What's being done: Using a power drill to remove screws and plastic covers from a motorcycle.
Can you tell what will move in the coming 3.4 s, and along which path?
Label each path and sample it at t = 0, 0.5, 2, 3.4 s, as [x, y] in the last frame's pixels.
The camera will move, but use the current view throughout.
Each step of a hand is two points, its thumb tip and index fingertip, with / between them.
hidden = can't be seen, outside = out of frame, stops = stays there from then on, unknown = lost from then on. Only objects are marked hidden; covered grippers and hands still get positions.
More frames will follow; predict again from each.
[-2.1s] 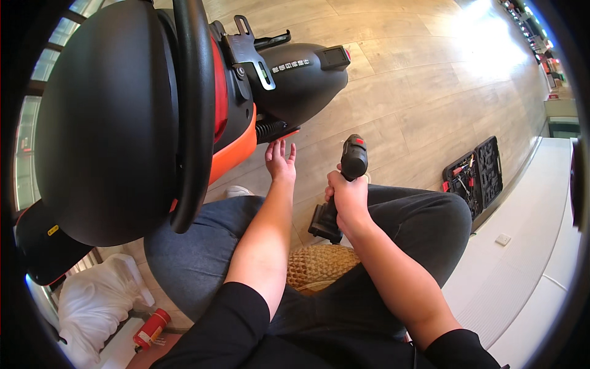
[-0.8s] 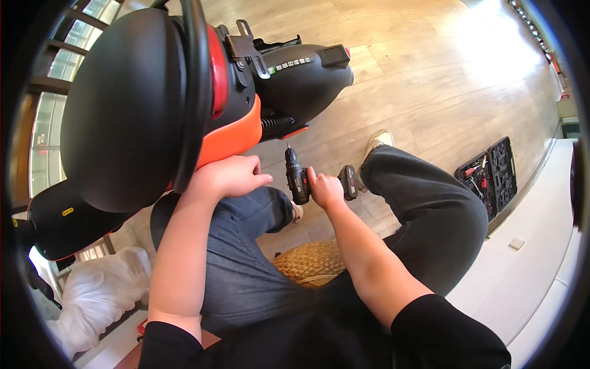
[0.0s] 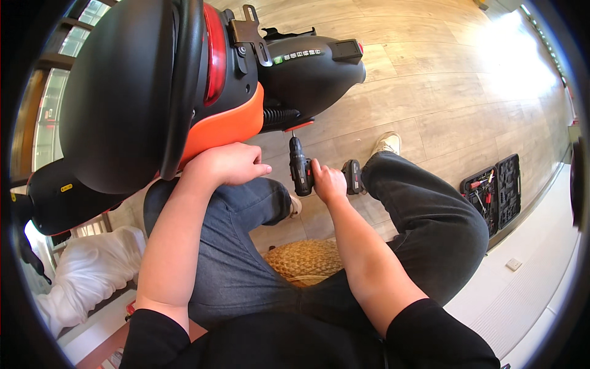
left hand: [268, 168]/[253, 166] [266, 170]/[254, 167] [294, 133]/[296, 140] [301, 176]/[278, 173]

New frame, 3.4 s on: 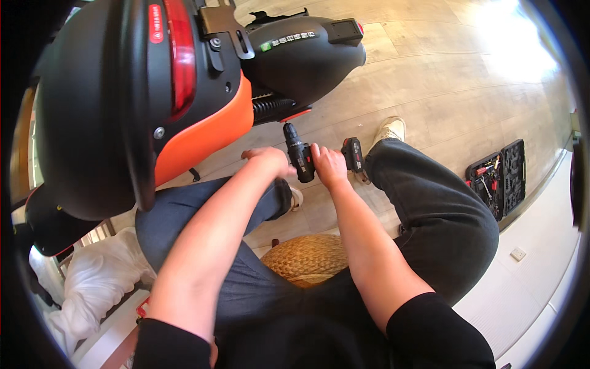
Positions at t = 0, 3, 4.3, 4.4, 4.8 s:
black cordless power drill: [303, 161] [299, 164] [327, 203] [330, 208] [335, 217]
small metal screw: hidden [282, 119] [258, 176] [257, 181] [249, 198]
left hand: [296, 168]/[271, 166] [166, 223]/[168, 216] [232, 200]/[230, 158] [240, 204]/[248, 167] [240, 199]/[249, 193]
right hand: [316, 155]/[314, 150] [314, 160]/[313, 158] [335, 186]/[328, 182] [339, 190]/[330, 186] [344, 194]/[334, 191]

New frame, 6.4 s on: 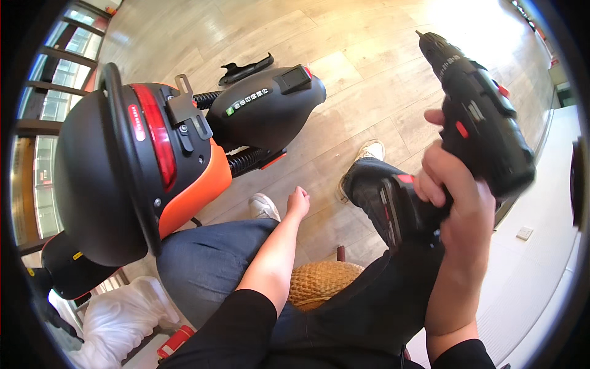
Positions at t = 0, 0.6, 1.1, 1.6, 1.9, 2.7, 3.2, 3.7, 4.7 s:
black cordless power drill: [476, 129] [421, 112] [434, 114] [425, 115] [408, 118] [296, 232] [298, 226] [317, 210] [308, 215]
small orange plastic cover: [273, 161] [271, 161] [268, 162] [280, 181] [305, 251] outside [239, 367] [256, 331] [259, 362]
left hand: [308, 196]/[304, 194] [282, 167]/[281, 166] [267, 160]/[272, 164] [274, 176]/[283, 180] [290, 217]/[315, 220] [219, 286]/[254, 294] [231, 285]/[265, 277] [286, 274]/[266, 246] [278, 288]/[277, 262]
right hand: [431, 154]/[436, 117] [386, 154]/[384, 121] [395, 144]/[394, 117] [386, 146]/[386, 121] [367, 154]/[374, 124] [278, 266]/[284, 235] [278, 267]/[284, 230] [283, 262]/[286, 213] [284, 267]/[283, 224]

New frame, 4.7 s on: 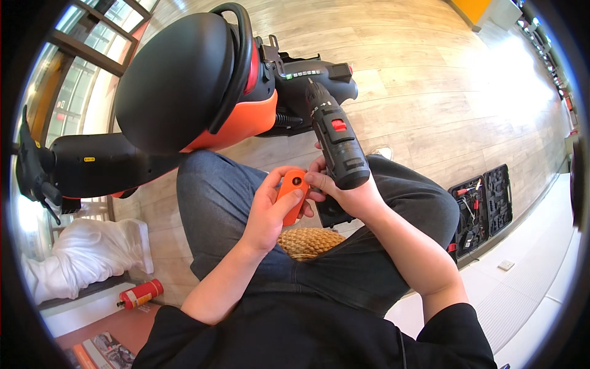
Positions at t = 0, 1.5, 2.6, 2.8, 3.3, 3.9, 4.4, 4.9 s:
black cordless power drill: [338, 143] [344, 144] [348, 143] [347, 143] [347, 142] [351, 140] [352, 138] [356, 137]
small orange plastic cover: [292, 193] [288, 186] [293, 190] [294, 188] [291, 187] [295, 177] stops
left hand: [301, 189]/[305, 173] [295, 171]/[296, 161] [306, 185]/[303, 168] [310, 186]/[309, 170] [302, 183]/[302, 169] [306, 180]/[301, 162] [304, 177]/[300, 155] [301, 170]/[302, 158]
right hand: [309, 178]/[317, 148] [320, 178]/[323, 147] [313, 177]/[324, 146] [312, 179]/[324, 148] [314, 178]/[327, 145] [314, 172]/[328, 143] [318, 167]/[327, 141] [316, 168]/[332, 139]

